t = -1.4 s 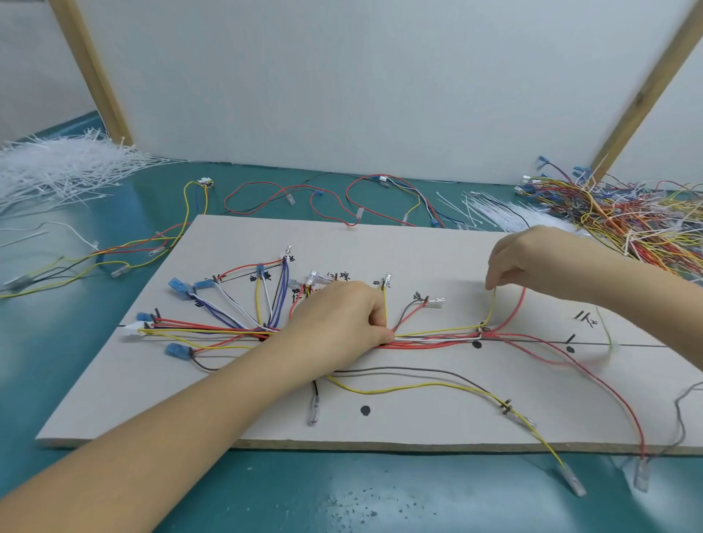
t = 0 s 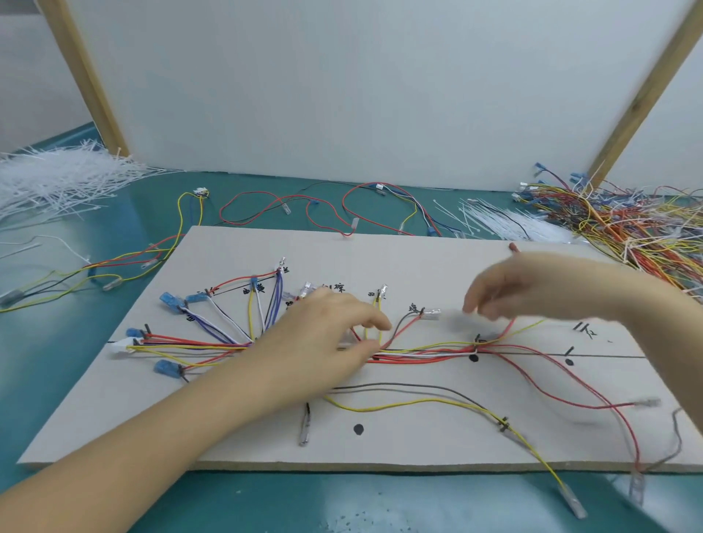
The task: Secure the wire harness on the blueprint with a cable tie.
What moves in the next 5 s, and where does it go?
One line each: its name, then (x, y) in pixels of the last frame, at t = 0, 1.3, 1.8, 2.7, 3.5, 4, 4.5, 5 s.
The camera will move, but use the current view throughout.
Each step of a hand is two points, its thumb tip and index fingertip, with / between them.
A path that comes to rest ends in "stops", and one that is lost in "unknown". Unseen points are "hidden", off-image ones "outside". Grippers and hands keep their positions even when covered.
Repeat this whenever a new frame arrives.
white cable tie: hidden (308, 185) (270, 274) (264, 304) (257, 302) (261, 305) (259, 311) (261, 318)
left hand: (382, 331)/(397, 326) (248, 370)/(247, 346) (258, 356)/(244, 346) (255, 346)/(245, 345) (253, 344)/(245, 344) (255, 353)/(241, 346) (245, 365)/(243, 377) (254, 348)/(249, 361)
right hand: (487, 316)/(471, 321) (311, 178)/(302, 172) (272, 263)/(257, 262) (261, 305)/(249, 307) (259, 316)/(248, 308) (259, 315)/(251, 312) (257, 319)/(249, 318) (263, 304)/(246, 310)

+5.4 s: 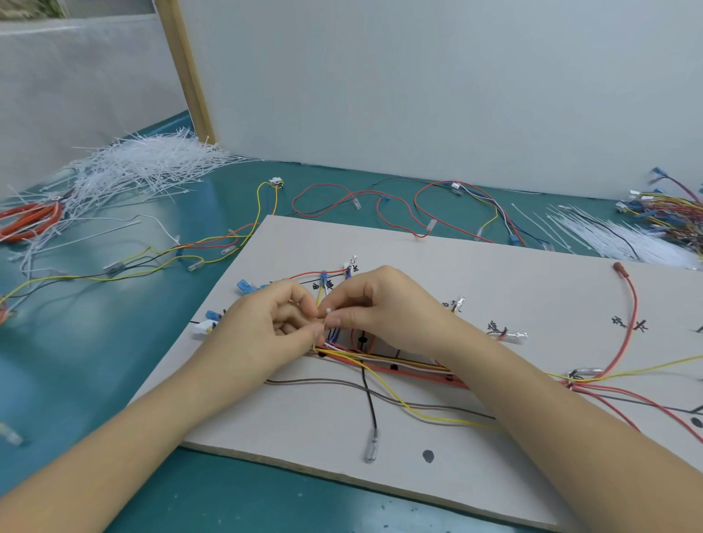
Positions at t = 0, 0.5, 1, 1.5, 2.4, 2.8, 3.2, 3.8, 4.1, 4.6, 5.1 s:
left hand: (320, 327)/(315, 319) (323, 328)/(332, 319) (323, 324)/(326, 322) (327, 323)/(320, 317) (322, 324)/(329, 330) (325, 338)/(324, 348) (327, 335)/(328, 339) (329, 341)/(308, 346) (346, 331)/(327, 340) (319, 280)/(335, 277) (313, 279)/(329, 262)
right hand: (323, 318)/(315, 315) (324, 318)/(314, 317) (322, 321)/(312, 317) (323, 320)/(328, 323) (334, 293)/(324, 300) (336, 278)/(332, 291) (331, 275)/(334, 251) (317, 320)/(329, 328) (409, 226)/(404, 241) (575, 244)/(563, 241) (602, 233)/(595, 218)

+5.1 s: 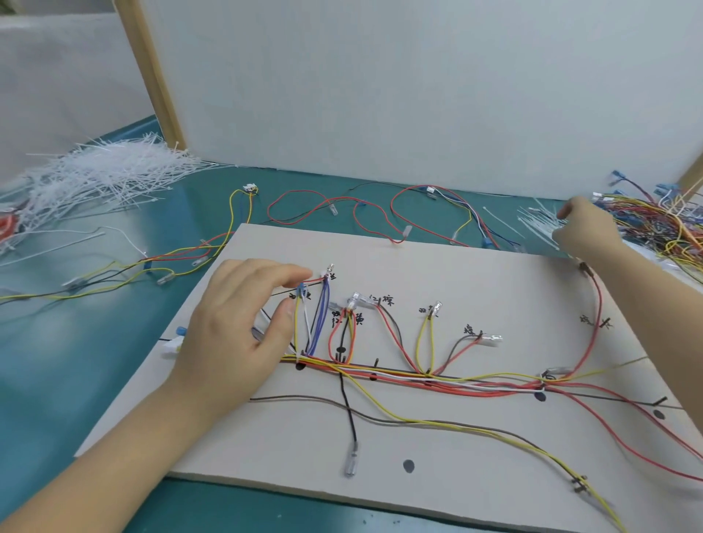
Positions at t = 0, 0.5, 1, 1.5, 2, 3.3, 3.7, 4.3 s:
white cable tie: (558, 222) (475, 219) (423, 326) (380, 325) (369, 322) (348, 336) (355, 326) (359, 328)
left hand: (288, 292)/(305, 273) (330, 296)/(343, 299) (333, 315)/(345, 313) (344, 310)/(343, 311) (340, 306)/(335, 310) (336, 333)/(352, 334) (345, 328)/(353, 320) (349, 328)/(357, 327)
right hand: (569, 234)/(562, 219) (481, 205)/(461, 204) (433, 315)/(422, 330) (396, 320)/(377, 329) (384, 307)/(386, 308) (373, 338)/(347, 337) (364, 332)/(360, 328) (356, 330)/(360, 326)

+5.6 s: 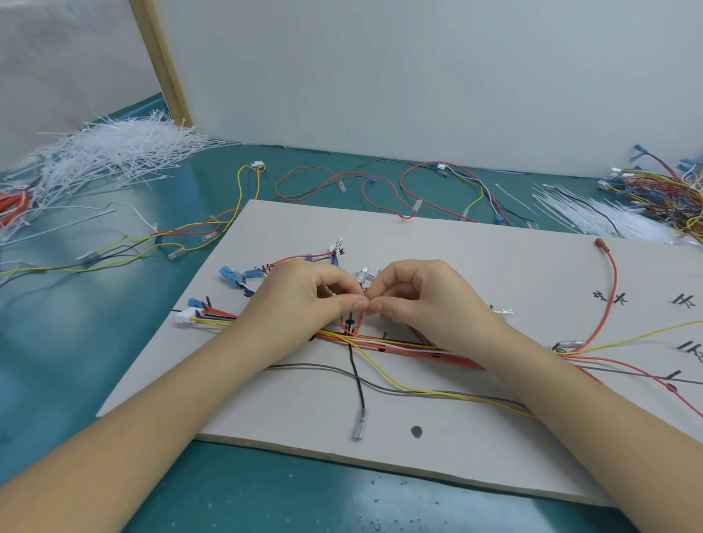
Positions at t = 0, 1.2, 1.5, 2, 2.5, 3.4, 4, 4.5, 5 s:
white cable tie: (366, 302) (347, 303) (337, 299) (346, 297) hidden hidden hidden hidden hidden
white cable tie: hidden hidden hidden hidden hidden hidden (473, 157) (415, 273) (396, 300)
left hand: (367, 299)/(371, 300) (347, 280)/(322, 305) (339, 274)/(322, 306) (347, 273)/(344, 283) (376, 357)/(358, 362) (364, 353)/(353, 356) (376, 330)/(364, 320) (360, 336)/(342, 345) (376, 350)/(365, 343)
right hand: (364, 305)/(366, 303) (391, 300)/(361, 284) (392, 316)/(345, 299) (390, 309)/(351, 303) (573, 211)/(557, 213) (528, 198)/(529, 197) (480, 144)/(462, 150) (409, 287)/(405, 282) (394, 310)/(382, 311)

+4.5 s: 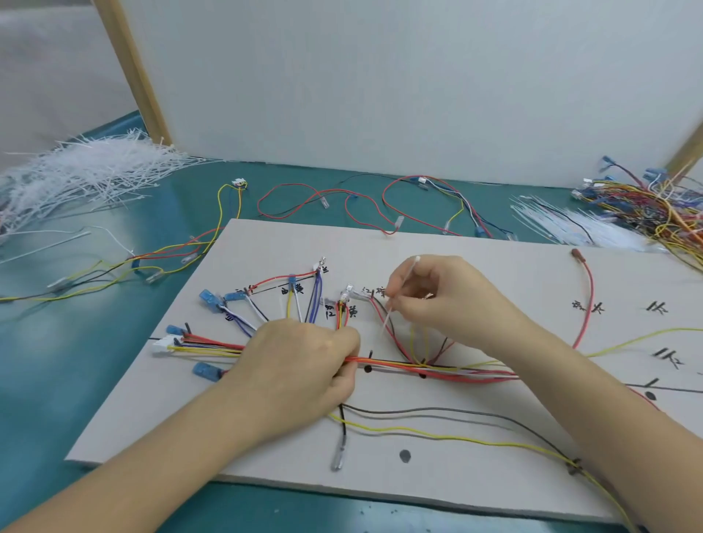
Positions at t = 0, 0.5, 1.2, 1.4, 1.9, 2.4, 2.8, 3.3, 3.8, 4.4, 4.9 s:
white cable tie: (399, 291) (381, 319) (374, 328) (374, 324) (385, 358) (390, 358) (377, 370) (369, 353) (371, 354) (371, 352) (367, 341)
left hand: (346, 359)/(328, 368) (362, 372)/(351, 365) (334, 370)/(352, 377) (336, 368)/(354, 378) (353, 373)/(356, 379) (379, 366)/(401, 370) (373, 397)/(378, 412) (372, 350)/(376, 324) (378, 351)/(381, 351) (374, 350)/(378, 355) (370, 335)/(370, 334)
right hand: (394, 305)/(389, 301) (379, 329)/(367, 331) (368, 335)/(368, 346) (369, 334)/(363, 342) (373, 344)/(371, 348) (373, 349)/(365, 351) (366, 335)/(376, 338) (367, 343)/(372, 345) (368, 337)/(373, 340) (372, 330)/(374, 343) (368, 325)/(373, 326)

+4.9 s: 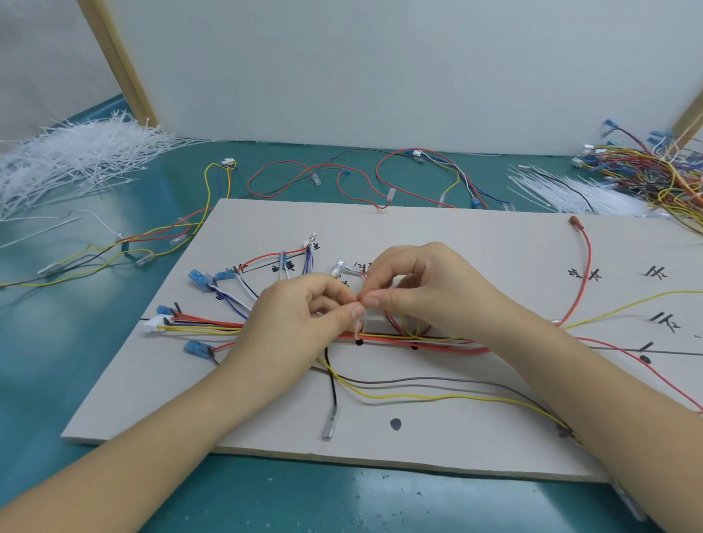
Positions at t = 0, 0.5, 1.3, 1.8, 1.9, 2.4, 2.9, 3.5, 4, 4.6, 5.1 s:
white cable tie: (358, 315) (362, 307) (369, 305) (373, 305) (369, 301) (371, 285) stops
white cable tie: hidden hidden hidden hidden hidden hidden (564, 185) (424, 264) (415, 295) (415, 314) (408, 301)
left hand: (360, 308)/(360, 308) (362, 310)/(370, 306) (369, 324)/(366, 332) (370, 323)/(360, 336) (374, 321)/(377, 307) (411, 350)/(394, 348) (416, 336)/(404, 339) (400, 346)/(389, 348) (387, 354)/(383, 349) (399, 344)/(393, 340) (419, 347)/(416, 359)
right hand: (357, 298)/(362, 298) (358, 300)/(349, 290) (370, 273)/(377, 281) (375, 263)/(380, 273) (398, 233)/(391, 243) (564, 192)/(558, 192) (569, 183)/(567, 187) (416, 255)/(409, 260) (403, 302)/(405, 299) (406, 310)/(402, 322) (406, 296)/(406, 298)

